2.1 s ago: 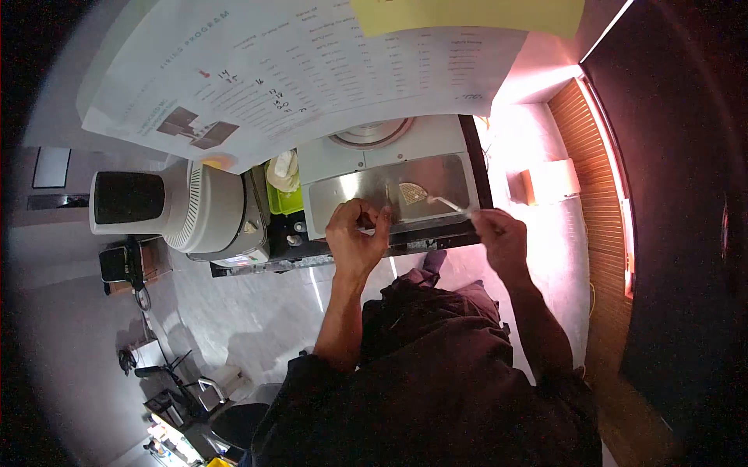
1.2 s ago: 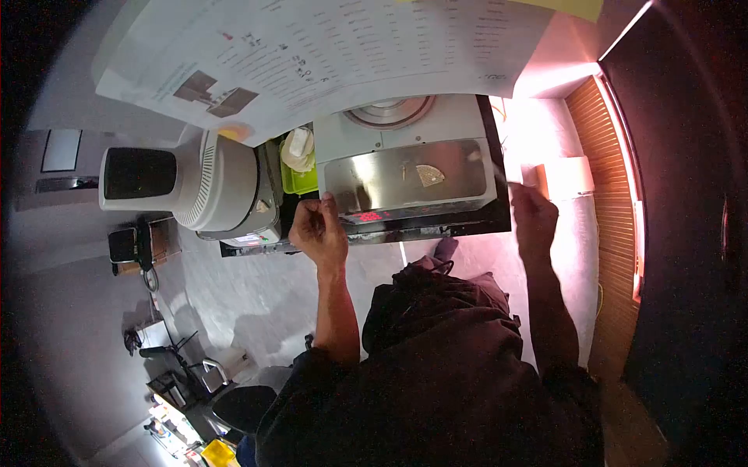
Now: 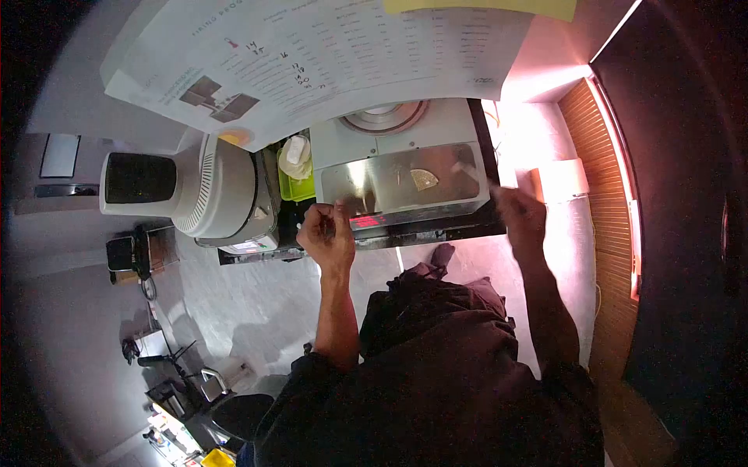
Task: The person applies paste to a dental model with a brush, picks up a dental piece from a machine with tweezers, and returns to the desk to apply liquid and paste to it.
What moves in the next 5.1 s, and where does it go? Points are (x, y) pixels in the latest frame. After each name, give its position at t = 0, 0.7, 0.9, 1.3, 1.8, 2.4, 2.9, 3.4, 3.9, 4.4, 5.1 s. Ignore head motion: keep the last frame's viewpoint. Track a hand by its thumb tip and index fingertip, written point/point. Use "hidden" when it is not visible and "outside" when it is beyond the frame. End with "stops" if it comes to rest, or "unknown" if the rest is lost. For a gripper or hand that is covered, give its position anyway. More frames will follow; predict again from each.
long metal tweezers: (482, 180) (491, 173) (473, 193) (469, 196) (465, 204) (463, 207) (462, 209) (460, 212) (497, 206) (511, 206) (495, 237)
small ivory dental crown: (457, 167) (468, 157) (445, 182) (440, 185) (432, 191) (429, 194) (429, 197) (426, 200) hidden hidden hidden
left hand: (338, 198)/(336, 218) (362, 196)/(359, 217) (378, 197)/(370, 213) (437, 205)/(422, 184) (440, 200)/(433, 180) (436, 203)/(429, 184) (433, 203)/(425, 188) (430, 206)/(421, 196) (402, 218)/(401, 211) (408, 234)/(401, 224) (380, 260)/(388, 252)
right hand: (499, 192)/(496, 197) (506, 188)/(501, 191) (493, 198)/(489, 200) (487, 204)/(482, 203) (480, 209)/(476, 207) (480, 211)/(475, 215) (475, 214)/(472, 215) (473, 217)/(471, 219) (509, 213)/(503, 222) (526, 218)/(518, 221) (511, 248)/(506, 258)

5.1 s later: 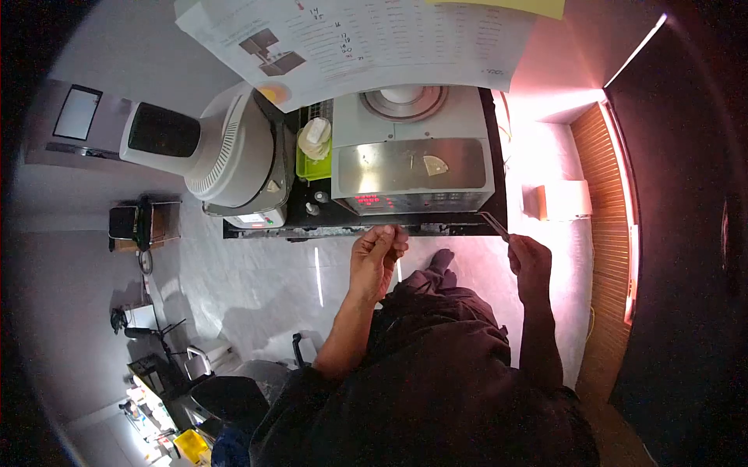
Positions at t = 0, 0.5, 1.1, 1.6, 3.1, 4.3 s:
long metal tweezers: (497, 226) (475, 253) (452, 216) (388, 206) (273, 254) (121, 260)
left hand: (386, 233)/(395, 227) (368, 265)/(369, 272) (333, 239)/(350, 229) (296, 231)/(318, 214) (228, 253)/(232, 268) (119, 293)/(117, 283)
right hand: (512, 238)/(506, 248) (490, 261)/(485, 274) (463, 228)/(456, 232) (403, 214)/(398, 223) (286, 250)/(290, 258) (122, 256)/(124, 258)

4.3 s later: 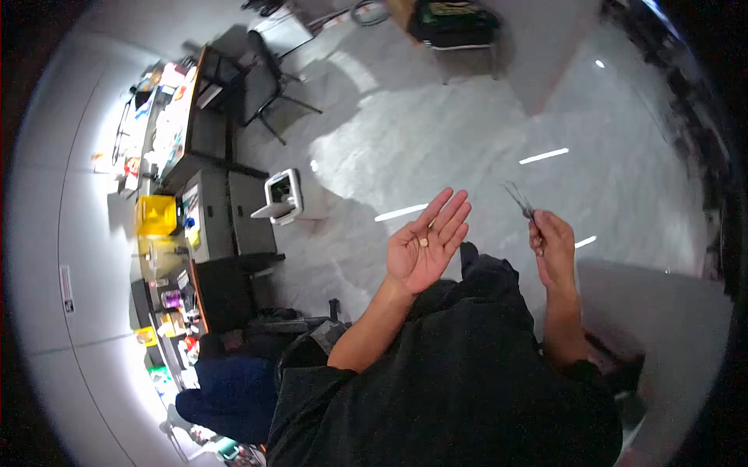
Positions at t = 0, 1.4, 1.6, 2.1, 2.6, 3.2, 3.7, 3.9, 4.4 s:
long metal tweezers: (522, 204) (185, 82) (178, 98) (181, 115) (182, 124) (185, 116) stops
small ivory dental crown: (423, 243) hidden hidden hidden hidden (170, 116) stops
left hand: (421, 218)/(448, 188) (194, 113)/(196, 119) (184, 126)/(187, 127) (167, 126)/(169, 124) (168, 123)/(167, 124) (171, 115)/(167, 117) (174, 110)/(170, 112) stops
right hand: (537, 212)/(530, 217) (186, 75)/(189, 78) (178, 92)/(181, 94) (181, 112)/(181, 112) (184, 117)/(182, 118) (180, 98)/(178, 99) (172, 105)/(171, 106) stops

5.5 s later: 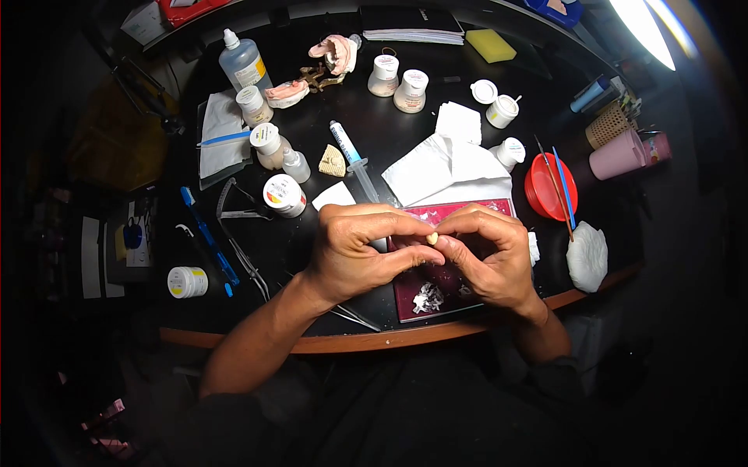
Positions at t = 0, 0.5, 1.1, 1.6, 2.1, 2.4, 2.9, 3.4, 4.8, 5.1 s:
small ivory dental crown: (432, 238) (436, 238) (428, 234) (421, 230) (253, 115) (250, 111) (210, 113) (260, 115) (385, 210) (390, 215)
curved metal locking tweezers: (250, 271) (250, 271) (250, 271) (250, 271) (250, 271) (251, 268) (252, 263) (254, 255) (418, 211) (420, 215)
left hand: (436, 255)/(434, 230) (432, 249)/(433, 230) (430, 250)/(436, 231) (416, 235)/(416, 223) (258, 134)/(252, 112) (253, 130)/(245, 107) (216, 124)/(209, 107) (259, 132)/(253, 109) (388, 229)/(381, 205) (404, 240)/(387, 211)
right hand: (437, 242)/(437, 233) (439, 241)/(437, 231) (442, 238)/(440, 230) (501, 224)/(499, 212) (328, 313)/(309, 301) (272, 279)/(267, 274) (260, 308)/(244, 306) (282, 258)/(267, 271) (417, 223)/(422, 200) (422, 229)/(424, 199)

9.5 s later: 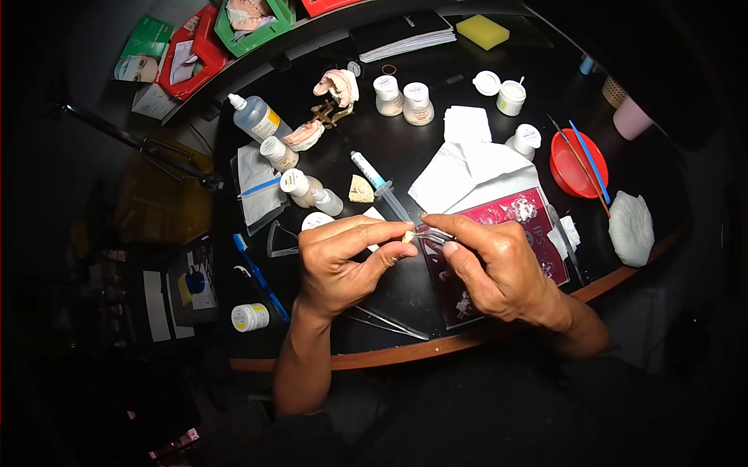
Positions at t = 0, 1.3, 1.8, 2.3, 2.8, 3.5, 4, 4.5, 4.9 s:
small ivory dental crown: (408, 236) (408, 236) (408, 229) (404, 218) (405, 196) (407, 200) hidden hidden hidden
curved metal locking tweezers: (435, 235) (433, 234) (432, 237) (430, 230) (403, 225) (395, 218) hidden hidden hidden
small translucent dropper bottle: (328, 202) (328, 202) (328, 202) (328, 202) (328, 202) (328, 202) (328, 202) (328, 202) (386, 242)
left hand: (413, 249)/(408, 226) (412, 246)/(409, 222) (411, 238)/(411, 218) (428, 240)/(421, 225) (394, 222)/(413, 243) (389, 220)/(386, 226) (261, 185)/(272, 186) (232, 190)/(245, 193) (230, 189)/(242, 186)
right hand: (449, 246)/(433, 221) (443, 242)/(432, 221) (448, 243)/(425, 229) (453, 244)/(436, 189) (585, 151)/(589, 147) (574, 150)/(575, 138) (453, 170)/(449, 162) (338, 192)/(313, 168) (327, 190)/(325, 162)

